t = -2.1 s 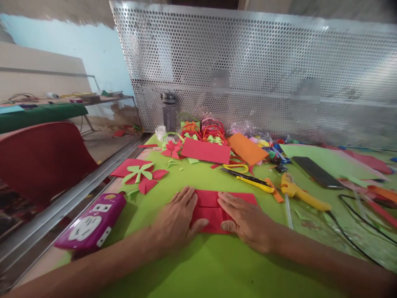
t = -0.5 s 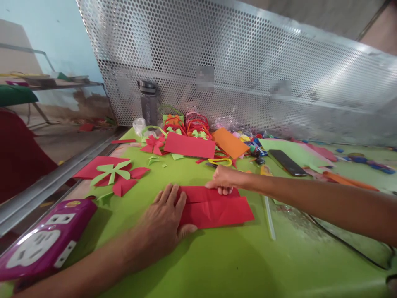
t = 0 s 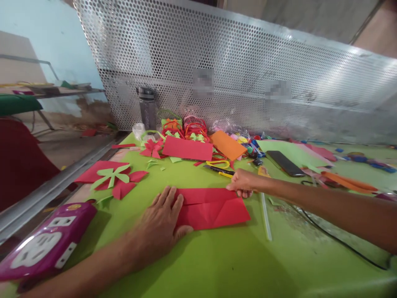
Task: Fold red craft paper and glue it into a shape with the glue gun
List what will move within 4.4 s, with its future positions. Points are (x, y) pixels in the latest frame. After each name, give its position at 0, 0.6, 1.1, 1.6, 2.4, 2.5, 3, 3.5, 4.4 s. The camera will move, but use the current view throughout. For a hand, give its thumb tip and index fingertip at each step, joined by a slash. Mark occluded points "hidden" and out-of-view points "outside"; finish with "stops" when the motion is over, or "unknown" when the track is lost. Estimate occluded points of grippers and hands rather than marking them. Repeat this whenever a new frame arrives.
folded red craft paper: (206, 209) (206, 210) (203, 209) (204, 208) (203, 205) (203, 202) (202, 226) (195, 226) (199, 232)
left hand: (190, 228)/(182, 196) (193, 231)/(178, 197) (181, 235)/(165, 215) (192, 237)/(173, 199) (180, 225)/(174, 197) (174, 218)/(176, 194) (175, 204)/(177, 192) (172, 198)/(178, 188) (187, 218)/(188, 228)
right hand: (228, 189)/(237, 191) (180, 189)/(184, 194) (172, 192)/(184, 194) (172, 195)/(185, 196) (224, 180)/(227, 183) (222, 178)/(222, 180) (213, 215)/(216, 221) (210, 217)/(211, 223) (218, 205)/(202, 203)

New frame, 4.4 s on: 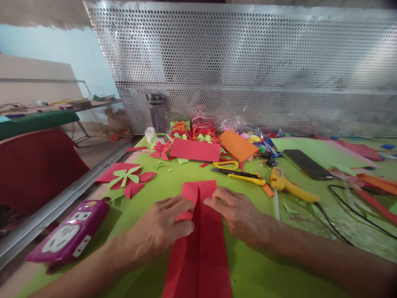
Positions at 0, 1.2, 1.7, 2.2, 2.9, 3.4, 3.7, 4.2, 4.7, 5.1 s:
folded red craft paper: (199, 236) (211, 251) (202, 243) (195, 251) (194, 255) (199, 256) (203, 264) (210, 272) (208, 273) (211, 269)
left hand: (186, 221)/(188, 231) (186, 233)/(193, 242) (176, 211)/(186, 223) (206, 190)/(205, 186) (200, 200)/(191, 206) (199, 195)/(189, 202) (206, 203)/(193, 208) (208, 209)/(200, 216) (208, 211)/(203, 219) (209, 212)/(204, 219)
right hand: (221, 210)/(205, 206) (215, 221)/(213, 223) (226, 211)/(222, 215) (214, 224)/(212, 224) (216, 232)/(213, 236) (218, 237)/(205, 241) (218, 225)/(200, 214) (222, 225)/(210, 226) (229, 238)/(218, 239) (229, 241)/(218, 243)

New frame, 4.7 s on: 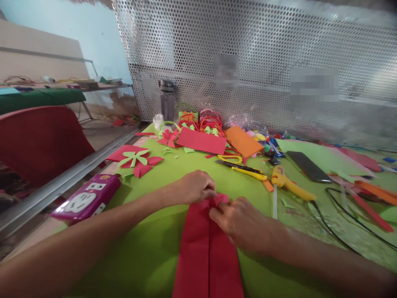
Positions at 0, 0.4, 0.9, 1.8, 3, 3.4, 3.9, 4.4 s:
folded red craft paper: (208, 247) (210, 244) (214, 235) (203, 235) (212, 225) (214, 222) (216, 222) (218, 221)
left hand: (212, 195)/(207, 202) (212, 197)/(207, 202) (211, 188)/(204, 193) (204, 191)/(205, 197) (205, 193)/(214, 180) (208, 184)/(216, 180) (206, 180)/(221, 174) (207, 181)/(217, 172)
right hand: (229, 220)/(218, 221) (229, 223)/(218, 224) (232, 211)/(222, 217) (212, 227)/(209, 228) (224, 184)/(222, 182) (223, 186)/(219, 179) (222, 193)/(215, 180) (218, 197)/(220, 173)

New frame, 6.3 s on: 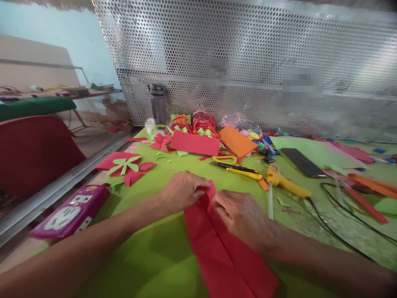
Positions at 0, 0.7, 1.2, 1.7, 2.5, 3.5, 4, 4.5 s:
folded red craft paper: (219, 242) (219, 247) (208, 251) (213, 246) (203, 239) (200, 225) (201, 229) (207, 230)
right hand: (217, 208)/(214, 210) (223, 208)/(220, 211) (216, 210)/(217, 213) (216, 209)/(218, 204) (216, 189)/(222, 195) (221, 182)/(227, 189) (217, 186)/(231, 195) (217, 187)/(226, 192)

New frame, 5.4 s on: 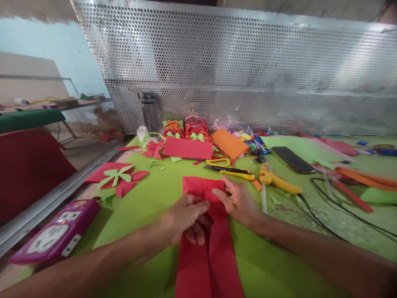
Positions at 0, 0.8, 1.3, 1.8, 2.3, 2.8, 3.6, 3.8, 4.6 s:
folded red craft paper: (208, 234) (198, 231) (198, 231) (201, 234) (206, 241) (205, 246) (204, 249) (204, 250) (216, 252)
left hand: (214, 204)/(211, 218) (206, 201)/(205, 211) (207, 204)/(206, 207) (217, 223)/(208, 228) (201, 192)/(201, 177) (199, 197)/(199, 200) (198, 198)/(195, 206) (200, 197)/(195, 205) (200, 201)/(196, 210)
right hand: (213, 189)/(224, 195) (210, 197)/(221, 204) (211, 199)/(221, 206) (211, 204)/(221, 208) (212, 210)/(217, 213) (203, 207)/(207, 213) (204, 207)/(213, 214) (204, 210)/(211, 214) (205, 207)/(217, 215)

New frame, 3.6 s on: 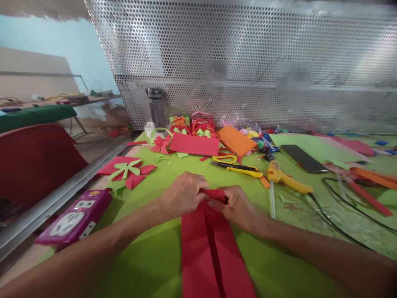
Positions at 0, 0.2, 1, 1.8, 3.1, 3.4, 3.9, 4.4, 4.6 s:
folded red craft paper: (211, 242) (212, 243) (224, 245) (227, 247) (222, 243) (222, 243) (221, 239) (218, 232) (220, 223)
left hand: (205, 193)/(203, 201) (207, 192)/(202, 199) (208, 196)/(204, 204) (207, 196)/(204, 206) (206, 195)/(203, 202) (209, 194)/(207, 201) (211, 190)/(205, 200) (207, 180)/(208, 178) (202, 171)/(198, 159)
right hand: (211, 202)/(220, 209) (211, 204)/(219, 209) (212, 201)/(224, 210) (214, 202)/(218, 210) (215, 199)/(215, 206) (214, 198)/(216, 205) (215, 198)/(219, 207) (217, 194)/(218, 200) (222, 183)/(219, 183)

